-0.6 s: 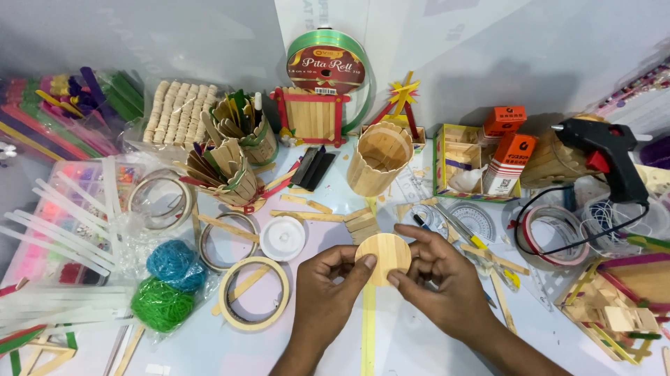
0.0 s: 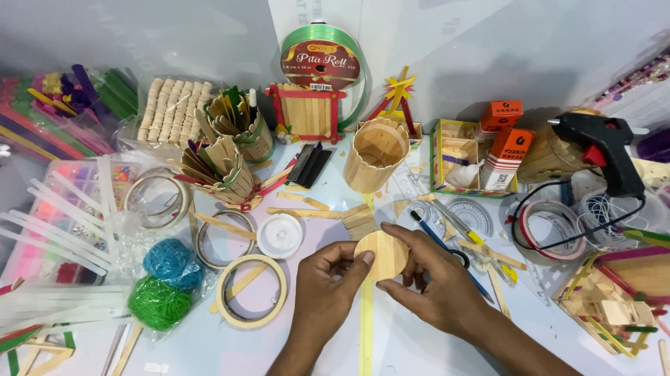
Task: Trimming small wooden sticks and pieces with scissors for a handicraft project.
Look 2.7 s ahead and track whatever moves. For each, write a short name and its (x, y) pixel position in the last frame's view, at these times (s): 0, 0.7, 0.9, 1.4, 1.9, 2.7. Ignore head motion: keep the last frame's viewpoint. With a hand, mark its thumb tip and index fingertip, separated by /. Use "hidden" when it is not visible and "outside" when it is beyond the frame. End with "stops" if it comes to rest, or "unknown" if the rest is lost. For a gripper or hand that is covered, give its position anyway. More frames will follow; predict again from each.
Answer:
right hand: (382, 286)/(384, 226) (379, 286)/(383, 226) (378, 288)/(384, 227) (400, 256)/(393, 225) (391, 266)/(389, 226) (395, 259)/(392, 227)

